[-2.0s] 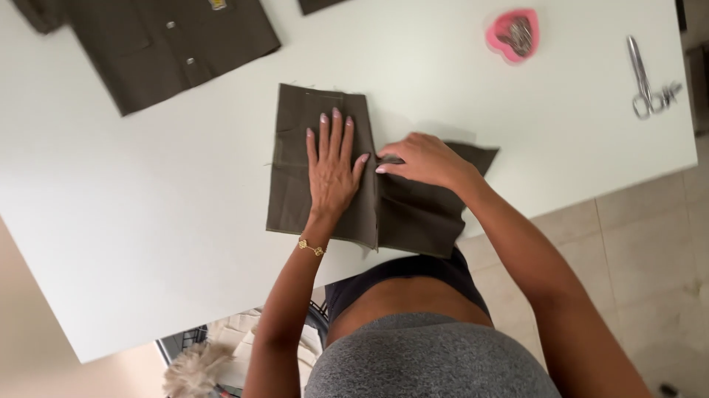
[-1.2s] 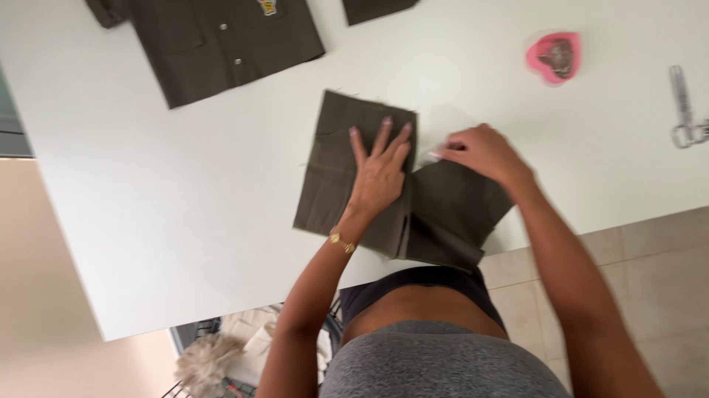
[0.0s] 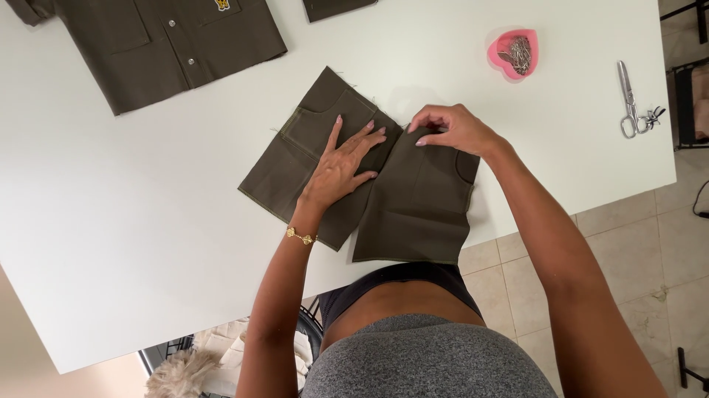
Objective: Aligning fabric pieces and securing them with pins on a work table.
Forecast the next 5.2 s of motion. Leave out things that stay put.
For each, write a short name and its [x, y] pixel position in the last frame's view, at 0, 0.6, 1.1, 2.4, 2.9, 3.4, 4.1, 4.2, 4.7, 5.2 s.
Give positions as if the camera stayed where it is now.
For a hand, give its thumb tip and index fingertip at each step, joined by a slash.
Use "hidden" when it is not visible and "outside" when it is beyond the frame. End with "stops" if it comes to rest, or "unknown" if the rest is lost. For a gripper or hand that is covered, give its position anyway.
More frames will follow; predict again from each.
olive fabric shorts panels: [377, 177] [378, 179] [381, 173] [377, 175] [381, 178] [379, 178] [382, 176] [381, 178] [392, 190] [393, 192]
left hand: [375, 175]/[387, 138] [376, 174]/[387, 137] [385, 191]/[384, 165] [381, 195]/[393, 178] [384, 202]/[391, 185] [375, 177]/[378, 168] [387, 183]/[389, 165] [388, 185]/[388, 165] [400, 197]/[396, 174] [403, 195]/[400, 180]
right hand: [414, 144]/[410, 129] [422, 143]/[418, 134] [401, 131]/[403, 126] [392, 127]/[400, 112] [379, 154]/[393, 120] [376, 161]/[392, 120] [439, 164]/[444, 139] [439, 162]/[443, 137] [419, 162]/[396, 149] [404, 145]/[378, 140]

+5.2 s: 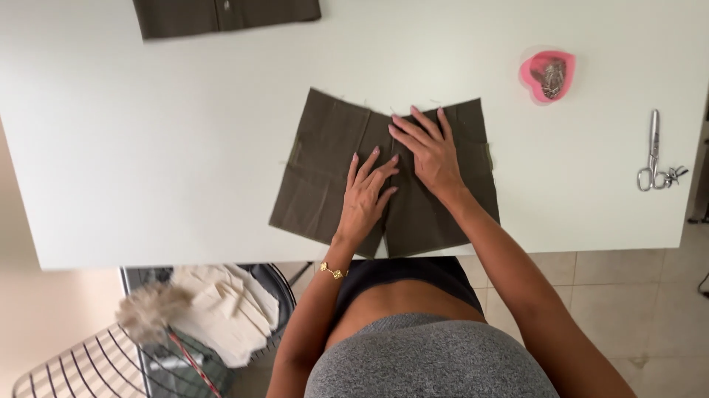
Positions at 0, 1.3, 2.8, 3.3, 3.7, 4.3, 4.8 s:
olive fabric shorts panels: [389, 180] [393, 172] [399, 180] [400, 175] [399, 172] [395, 166] [406, 160]
left hand: [398, 186]/[398, 171] [402, 178]/[404, 154] [397, 195]/[401, 178] [387, 178]/[398, 156] [408, 166]/[396, 161] [387, 154]/[393, 127] [384, 182]/[369, 142]
right hand: [411, 137]/[387, 126] [401, 129]/[402, 106] [437, 187]/[436, 193] [429, 160]/[421, 160] [437, 135]/[425, 125] [398, 151]/[399, 123] [397, 147]/[401, 110]

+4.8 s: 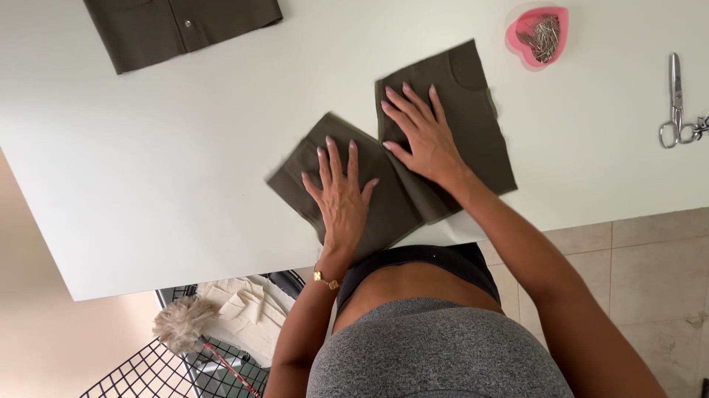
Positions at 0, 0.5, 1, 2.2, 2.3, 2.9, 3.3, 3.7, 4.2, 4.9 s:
olive fabric shorts panels: [393, 155] [392, 133] [381, 125] [376, 135] [376, 135] [369, 139] [364, 141] stops
left hand: [376, 180]/[352, 143] [395, 193]/[366, 173] [343, 159]/[322, 146] [358, 175]/[356, 170] [354, 176]/[354, 171] [321, 164]/[321, 168] [328, 180]/[310, 163] [321, 178]/[303, 175] [326, 181]/[324, 172] [332, 194]/[330, 189]
right hand: [382, 143]/[379, 104] [371, 125]/[339, 96] [358, 126]/[353, 115] [374, 127]/[360, 111] [374, 128]/[359, 115] [358, 162]/[355, 149] [328, 178]/[330, 165] [333, 177]/[327, 161] [334, 182]/[334, 165] [348, 175]/[347, 158]

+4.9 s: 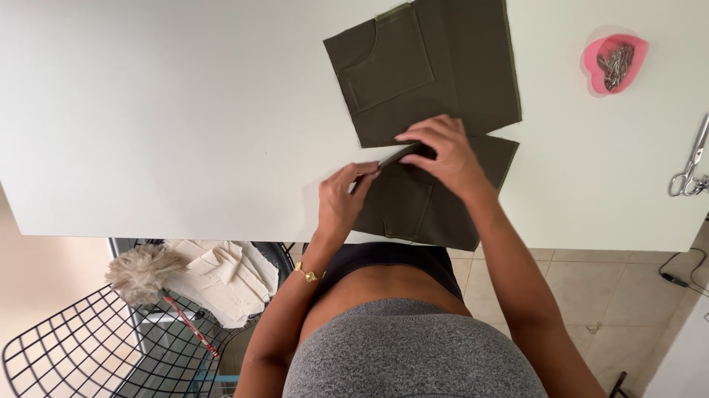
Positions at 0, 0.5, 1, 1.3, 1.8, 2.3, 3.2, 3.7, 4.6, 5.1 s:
olive fabric shorts panels: [427, 128] [425, 124] [425, 125] [424, 127] [422, 125] [422, 125] [423, 122] [405, 135] [410, 142] [408, 145]
left hand: [377, 173]/[377, 169] [368, 164]/[368, 152] [368, 150]/[356, 152] [375, 153]/[357, 151] [365, 143]/[355, 149] [369, 141]/[354, 145] [367, 134]/[347, 125] [412, 92]/[417, 64] [414, 93]/[417, 81] [412, 88]/[429, 65]
right hand: [399, 157]/[402, 138] [405, 148]/[409, 141] [404, 145]/[410, 142] [406, 144]/[410, 142] [422, 134]/[415, 133] [405, 163]/[394, 146] [435, 163]/[441, 133] [382, 190]/[395, 156] [399, 168]/[401, 136] [405, 161]/[402, 139]

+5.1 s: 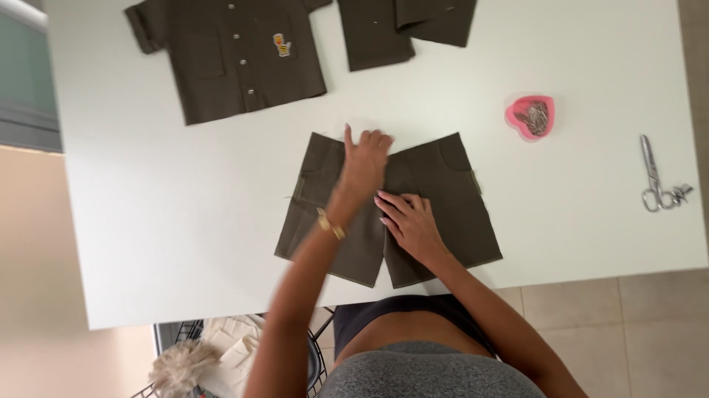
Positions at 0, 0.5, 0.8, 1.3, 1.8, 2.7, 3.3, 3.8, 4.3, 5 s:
olive fabric shorts panels: [387, 206] [383, 205] [383, 205] [384, 207] [381, 210] [392, 195] [408, 202] [389, 219] [381, 224] [381, 224]
left hand: [382, 163]/[389, 144] [357, 228]/[349, 204] [361, 225]/[362, 203] [378, 211]/[387, 190] [376, 202]/[372, 173] [361, 213]/[351, 183] [341, 200]/[328, 177] [352, 265]/[349, 236] [382, 183]/[361, 150] [384, 180]/[375, 180]
right hand: [381, 217]/[376, 200] [383, 216]/[373, 197] [381, 210]/[374, 193] [437, 189]/[439, 166] [428, 197]/[435, 175] [404, 174]/[394, 158] [487, 186]/[507, 176] [342, 257]/[333, 221] [402, 190]/[413, 182] [395, 187]/[402, 172]

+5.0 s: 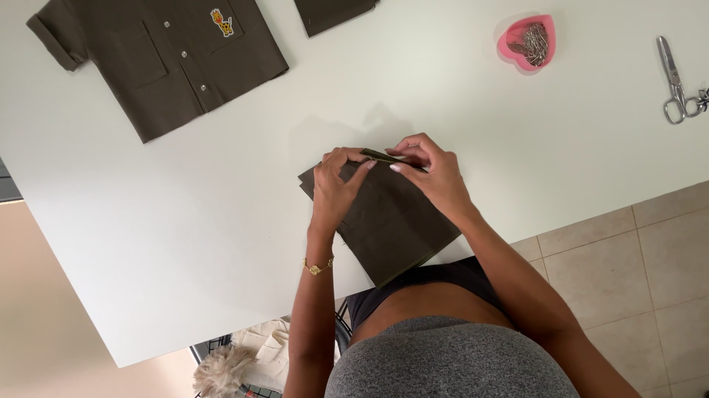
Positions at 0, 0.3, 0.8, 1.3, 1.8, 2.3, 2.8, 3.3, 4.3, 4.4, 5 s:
olive fabric shorts panels: [383, 210] [384, 213] [387, 213] [370, 189] [389, 212] [398, 187] [389, 192] [408, 156] [407, 141] [402, 142] [386, 172]
left hand: [376, 162]/[367, 165] [381, 165]/[377, 157] [375, 157]/[368, 158] [360, 164]/[362, 175] [318, 194]/[316, 207] [344, 150]/[340, 137] [343, 145]/[343, 138] [351, 114]/[357, 108] [368, 113]/[359, 109] [366, 110]/[361, 103] [381, 124]/[378, 109]
right hand: [391, 167]/[395, 149] [388, 170]/[391, 167] [390, 164]/[398, 150] [398, 164]/[396, 159] [436, 192]/[435, 189] [382, 253]/[376, 230] [378, 241]/[385, 238] [448, 61]/[459, 60] [403, 159]/[394, 131] [395, 168]/[392, 136] [393, 181]/[384, 151]

